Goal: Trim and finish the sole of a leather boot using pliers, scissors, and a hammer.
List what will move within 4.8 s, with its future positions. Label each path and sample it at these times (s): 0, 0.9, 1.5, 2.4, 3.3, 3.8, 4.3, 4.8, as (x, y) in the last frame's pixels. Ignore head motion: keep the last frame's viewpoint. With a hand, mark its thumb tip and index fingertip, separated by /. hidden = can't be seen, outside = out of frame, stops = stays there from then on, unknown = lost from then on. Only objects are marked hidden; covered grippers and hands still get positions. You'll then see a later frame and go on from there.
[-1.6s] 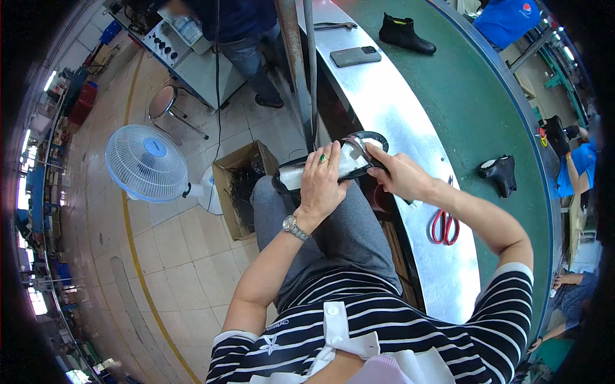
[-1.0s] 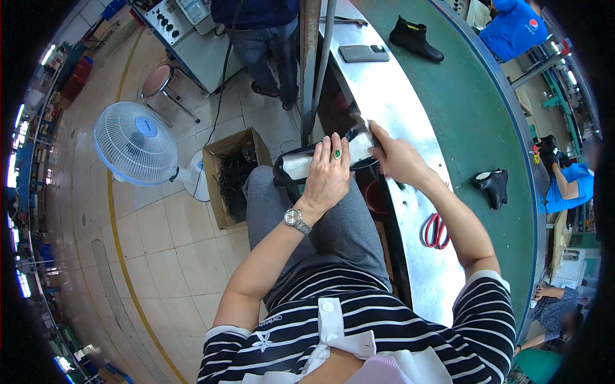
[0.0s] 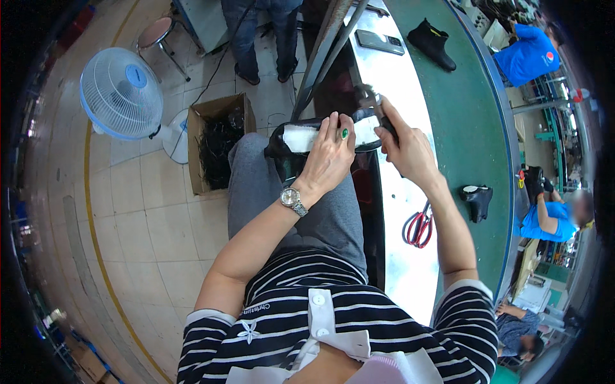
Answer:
black leather ankle boot: (327, 137) (325, 137) (323, 136) (316, 136) (318, 170) (287, 189) (294, 190) (297, 189)
lasting pliers with dark green handles: (381, 115) (374, 123) (358, 121) (341, 121) (368, 157) (315, 177) (303, 202) (314, 219)
left hand: (346, 152)/(347, 121) (328, 143)/(328, 121) (331, 146)/(332, 127) (312, 152)/(297, 102) (308, 201)/(263, 130) (274, 195)/(266, 199) (281, 210)/(274, 216) (267, 181)/(283, 162)
right hand: (380, 132)/(383, 98) (373, 144)/(373, 104) (361, 145)/(354, 101) (340, 141)/(345, 97) (368, 169)/(369, 138) (321, 196)/(310, 157) (328, 217)/(297, 185) (329, 234)/(297, 200)

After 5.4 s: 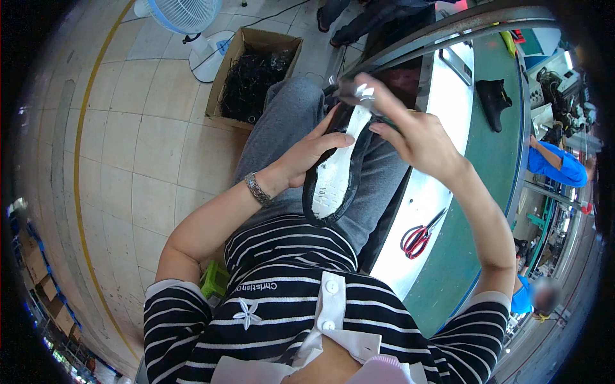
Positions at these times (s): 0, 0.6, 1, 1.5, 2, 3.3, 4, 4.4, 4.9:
lasting pliers with dark green handles: (373, 108) (381, 112) (364, 131) (367, 146) (359, 182) (359, 175) (350, 197) (337, 198) (330, 186)
left hand: (348, 140)/(342, 112) (346, 134)/(339, 107) (348, 139)/(339, 109) (337, 147)/(330, 114) (321, 147)/(331, 129) (309, 162)/(322, 134) (331, 184)/(319, 136) (337, 214)/(322, 134) (333, 213)/(316, 141)
right hand: (379, 132)/(368, 81) (378, 129)/(381, 80) (372, 147)/(364, 104) (383, 168)/(366, 125) (382, 189)/(343, 171) (382, 189)/(350, 158) (356, 205)/(329, 163) (356, 210)/(312, 183) (356, 203)/(326, 161)

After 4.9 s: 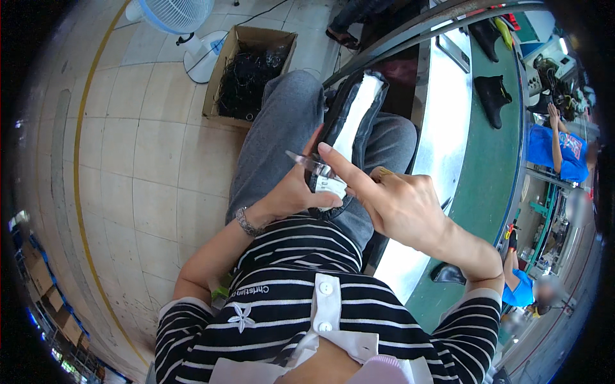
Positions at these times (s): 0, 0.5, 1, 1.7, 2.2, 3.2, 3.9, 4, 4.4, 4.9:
black leather ankle boot: (347, 140) (340, 142) (338, 147) (339, 165) (330, 174) (326, 145) (477, 198) (479, 198) (485, 209) (485, 209)
black leather ankle boot: (492, 98) (492, 98) (492, 98) (492, 98) (492, 98) (492, 98) (492, 98) (492, 98) (494, 106) (493, 124)
lasting pliers with dark green handles: (336, 177) (432, 88) (421, 167) (385, 225) (376, 221) (426, 205) stops
left hand: (340, 206)/(320, 132) (343, 206)/(324, 130) (361, 144)/(347, 113) (362, 176)/(353, 121) (372, 171)/(347, 122) (335, 123)/(371, 131) (297, 97)/(288, 79) (300, 99)/(291, 82) (306, 94)/(296, 80) (299, 87)/(291, 78)
right hand: (363, 195)/(332, 150) (404, 109)/(419, 58) (428, 176)/(412, 160) (381, 214)/(366, 232) (361, 230)/(378, 251) (373, 221)/(388, 170) (483, 202)/(486, 211) (476, 187)/(482, 191) (494, 98)/(499, 101) (508, 128)/(506, 131)

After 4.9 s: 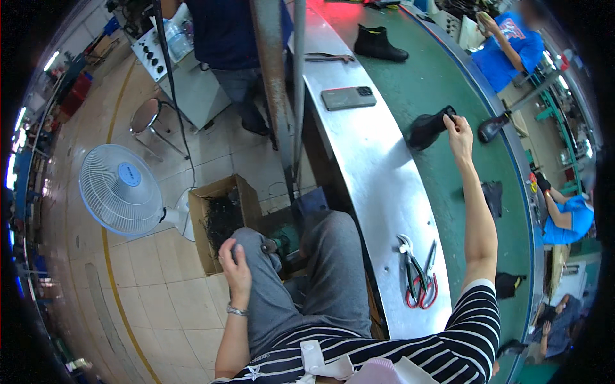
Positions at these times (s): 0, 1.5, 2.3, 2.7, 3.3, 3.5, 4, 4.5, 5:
black leather ankle boot: (430, 130) (258, 297) (280, 287) (277, 288) (276, 291) (275, 289) (277, 291) (275, 291) (272, 292)
lasting pliers with dark green handles: (411, 264) (409, 248) (287, 258) (292, 263) (262, 240) (274, 249) (260, 236) (272, 244) (289, 247)
black zip tie: hidden (240, 279) (267, 268) (264, 270) (262, 272) (262, 271) (261, 270) (262, 270) (256, 271)
left hand: (239, 248)/(232, 241) (242, 284)/(261, 278) (259, 241)/(255, 227) (255, 245)/(256, 231) (254, 259)/(256, 242) (254, 254)/(255, 237) (253, 255)/(255, 239) (252, 249)/(251, 237) (248, 250)/(238, 236)
right hand: (445, 116)/(448, 119) (409, 255)/(419, 242) (289, 272)/(292, 239) (294, 276)/(294, 239) (287, 255)/(261, 214) (291, 253)/(270, 215) (274, 258)/(253, 211) (291, 257)/(271, 221) (298, 262)/(291, 223)

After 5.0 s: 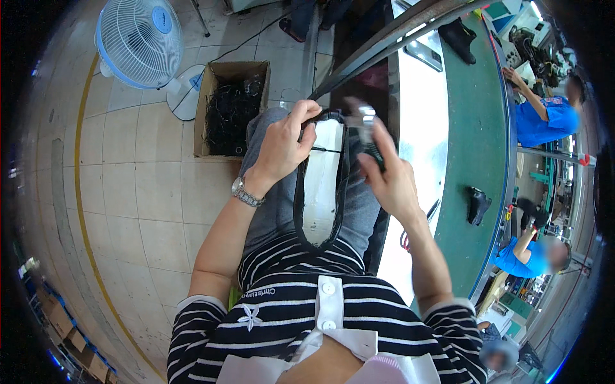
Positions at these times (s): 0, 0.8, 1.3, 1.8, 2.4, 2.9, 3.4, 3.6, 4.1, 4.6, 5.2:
black leather ankle boot: (322, 180) (374, 161) (374, 161) (320, 177) (321, 180) (321, 180) (361, 165) (373, 138) (371, 122) (372, 138) (370, 137)
lasting pliers with dark green handles: (368, 139) (410, 177) (410, 177) (410, 177) (410, 177) (410, 177) (418, 169) (420, 191) (437, 176) (425, 165) (438, 135)
red-handled scissors: (409, 238) (419, 230) (421, 215) (352, 217) (420, 214) (415, 227) (417, 232) stops
black zip tie: (326, 150) (322, 144) (322, 144) (322, 144) (302, 142) hidden hidden hidden hidden hidden hidden
left hand: (313, 127)/(314, 107) (377, 229)/(413, 170) (279, 302)/(389, 245) (326, 170)/(298, 128) (326, 136)/(323, 129) (223, 109)/(204, 90) (380, 173)/(384, 147) (388, 136)/(386, 118) (388, 86)/(370, 88) (367, 159)/(385, 115) (373, 160)/(388, 131)
right hand: (364, 158)/(376, 119) (412, 236)/(422, 236) (431, 224)/(402, 211) (361, 216)/(347, 246) (413, 213)/(407, 219) (417, 206)/(427, 204) (403, 173)/(415, 167) (413, 186)/(405, 186) (418, 178)/(423, 153) (400, 167)/(404, 138) (413, 148)/(422, 123)

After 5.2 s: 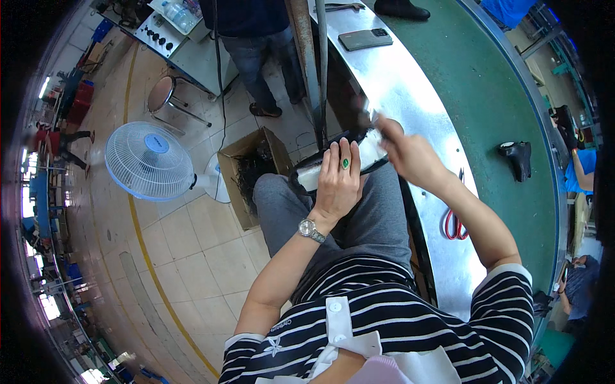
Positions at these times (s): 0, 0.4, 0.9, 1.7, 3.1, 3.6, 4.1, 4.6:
black leather ankle boot: (343, 159) (343, 158) (342, 157) (340, 158) (325, 165) (323, 178) (292, 221) (322, 213)
lasting pliers with dark green handles: (377, 127) (382, 137) (384, 118) (355, 146) (313, 163) (343, 152) (306, 238) (277, 254)
left hand: (362, 175)/(354, 144) (360, 172)/(350, 140) (362, 172)/(352, 141) (358, 162)/(350, 145) (328, 180)/(312, 154) (329, 192)/(298, 150) (277, 220)/(278, 220) (321, 240)/(315, 242)
right hand: (384, 145)/(377, 116) (386, 144)/(379, 113) (383, 135)/(389, 106) (382, 152)/(366, 116) (352, 169)/(336, 130) (374, 140)/(365, 110) (353, 230)/(340, 196) (355, 243)/(314, 222)

